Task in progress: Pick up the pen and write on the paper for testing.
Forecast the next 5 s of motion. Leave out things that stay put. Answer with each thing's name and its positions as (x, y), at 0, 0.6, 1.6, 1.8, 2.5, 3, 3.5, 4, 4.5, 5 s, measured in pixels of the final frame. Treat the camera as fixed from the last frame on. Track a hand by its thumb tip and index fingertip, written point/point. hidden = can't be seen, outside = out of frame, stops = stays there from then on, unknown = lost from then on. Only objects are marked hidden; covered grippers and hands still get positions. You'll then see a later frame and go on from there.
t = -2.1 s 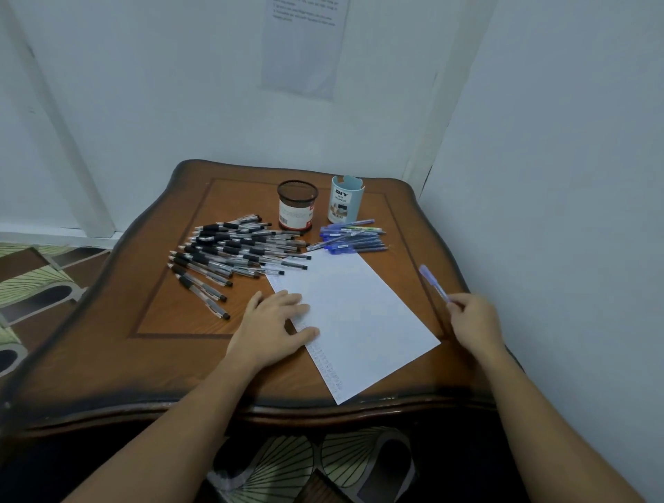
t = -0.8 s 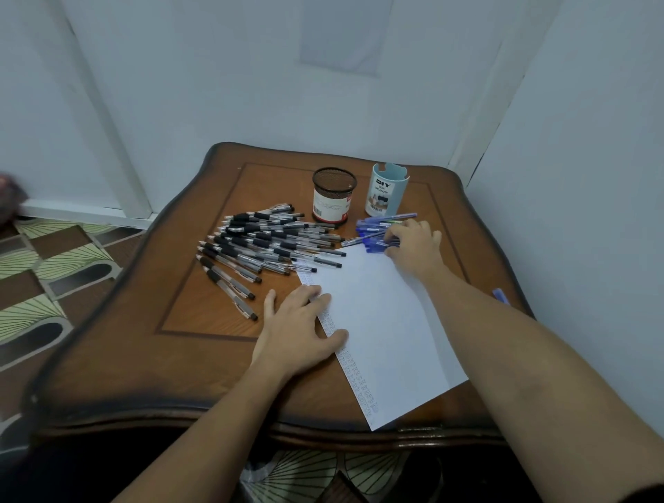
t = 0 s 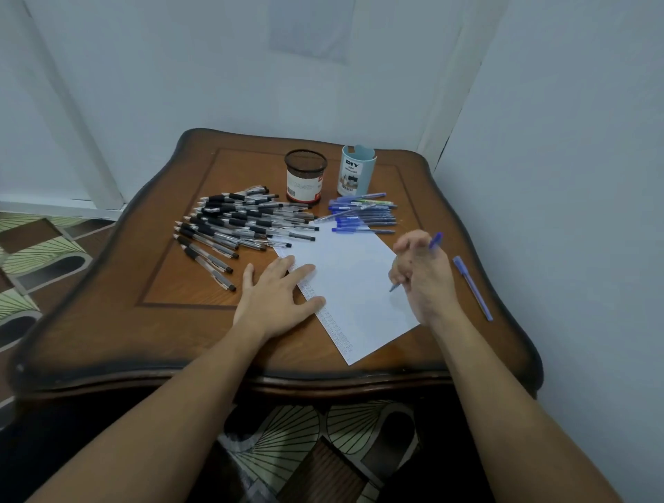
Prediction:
blue ballpoint pen: (416, 262) (407, 309) (389, 318) (389, 317) (391, 317) (392, 316) (418, 303) (395, 302) (484, 276) (480, 280)
left hand: (325, 293)/(313, 261) (333, 306)/(312, 262) stops
right hand: (412, 224)/(391, 251) (398, 274)/(370, 310) (356, 328)/(377, 336) (358, 328)/(379, 337) (359, 327)/(380, 336) (361, 324)/(381, 335) (389, 287)/(391, 315) (396, 282)/(375, 289) (481, 269)/(473, 268) (444, 239)/(439, 235)

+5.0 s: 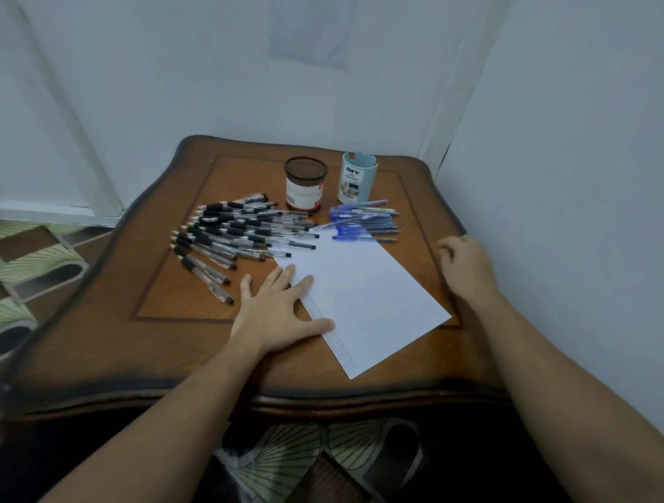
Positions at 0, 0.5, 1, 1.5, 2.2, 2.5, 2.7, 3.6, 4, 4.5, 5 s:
blue ballpoint pen: hidden (363, 240) (368, 230) (408, 279) (402, 342) (399, 342) (397, 341) (399, 342) (401, 341) (420, 326) (399, 315)
right hand: (447, 249)/(442, 244) (363, 237)/(361, 238) (380, 237)/(368, 230) (437, 230)/(404, 274) (353, 327)/(366, 340) (360, 344)/(382, 356) (360, 345)/(382, 357) (362, 343)/(383, 356) (365, 343)/(387, 353) (401, 295)/(392, 319) (394, 285)/(374, 303)

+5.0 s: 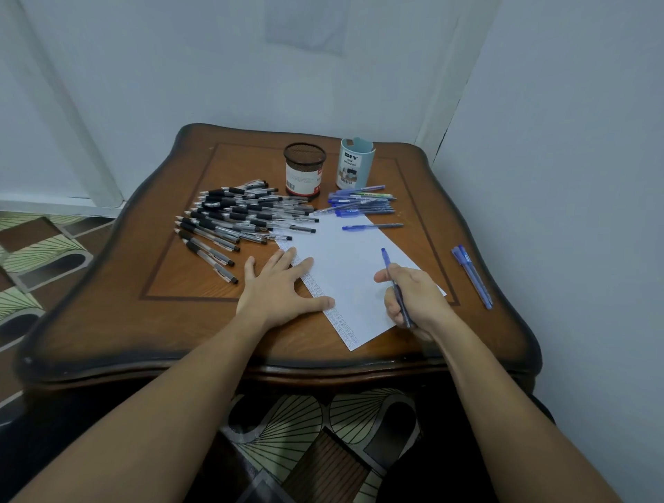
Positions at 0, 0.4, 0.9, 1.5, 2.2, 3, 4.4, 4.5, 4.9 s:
white sheet of paper: (356, 274) (356, 274) (356, 274) (380, 311) (389, 327) stops
blue ballpoint pen: (396, 288) (455, 261) (483, 277) (481, 274) (466, 269) stops
blue ballpoint pen: (372, 226) (372, 226) (372, 226) (372, 226) (387, 235) (359, 218) (312, 238) stops
left hand: (334, 297)/(314, 257) (333, 297)/(313, 256) (335, 297)/(314, 256) (323, 292)/(321, 270) (321, 314)/(315, 287) (307, 324)/(310, 296) (287, 310)/(284, 282) stops
right hand: (391, 263)/(372, 280) (441, 251)/(437, 252) (479, 257)/(470, 266) (464, 260)/(466, 254) (397, 251)/(383, 243) (338, 212)/(352, 247) (300, 257)/(319, 264) stops

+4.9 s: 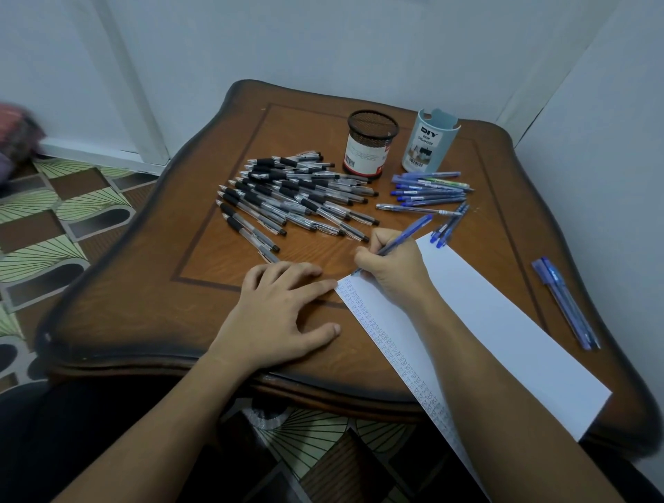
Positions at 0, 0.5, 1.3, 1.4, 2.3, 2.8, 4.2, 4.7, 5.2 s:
blue ballpoint pen: (393, 244) (396, 243) (398, 241) (400, 241) (485, 228) hidden (511, 260) stops
blue ballpoint pen: (452, 226) (452, 226) (452, 226) (452, 226) (452, 226) (452, 226) (411, 232) (429, 231) (403, 250)
right hand: (356, 252)/(378, 262) (361, 253)/(382, 262) (361, 251)/(383, 261) (361, 251)/(382, 261) (475, 217)/(469, 233) (484, 220)/(488, 227) (405, 219)/(418, 172) (419, 211)/(421, 220) (350, 248)/(367, 255)

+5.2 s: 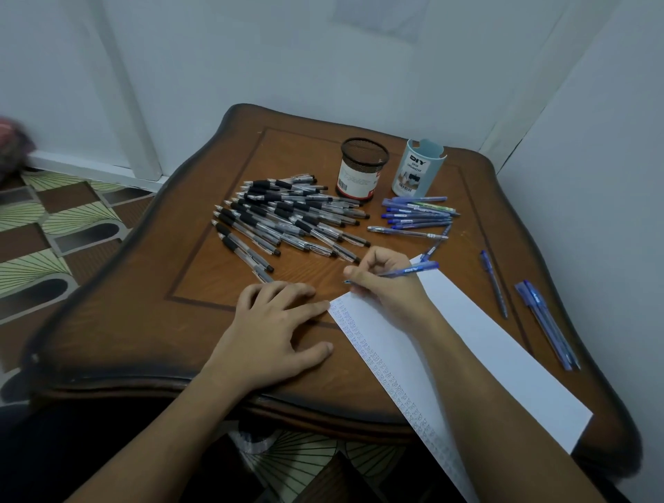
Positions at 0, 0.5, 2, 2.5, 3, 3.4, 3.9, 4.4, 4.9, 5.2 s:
blue ballpoint pen: (393, 273) (389, 271) (391, 271) (391, 270) (402, 257) (457, 264) (505, 278) (501, 279) (496, 280) (493, 281)
blue ballpoint pen: (436, 245) (436, 245) (436, 245) (436, 245) (436, 245) (436, 245) (436, 245) (434, 247) (448, 214) (424, 249)
right hand: (343, 270)/(359, 277) (351, 277)/(370, 287) (351, 278)/(374, 285) (355, 277)/(374, 285) (408, 222)/(380, 235) (448, 235)/(439, 244) (491, 257)/(500, 266) (429, 256)/(420, 251) (433, 190)/(428, 236) (412, 203)/(386, 229)

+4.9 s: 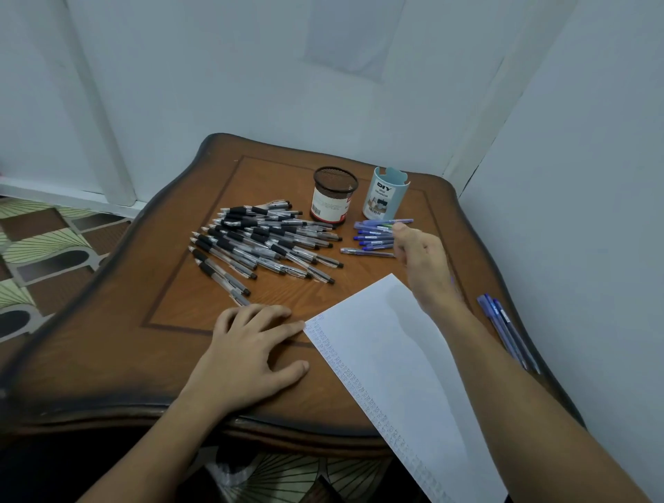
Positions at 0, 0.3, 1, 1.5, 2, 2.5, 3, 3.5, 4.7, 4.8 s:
blue ballpoint pen: (405, 239) (385, 270) (361, 292) (360, 293) (359, 292) (357, 293) (356, 293) (358, 293) (375, 283) (383, 280)
right hand: (394, 216)/(392, 258) (376, 228)/(354, 252) (319, 294)/(341, 306) (326, 298)/(345, 310) (325, 299)/(344, 309) (323, 299)/(342, 308) (322, 299)/(343, 310) (325, 299)/(346, 310) (342, 282)/(356, 293) (353, 268)/(356, 287)

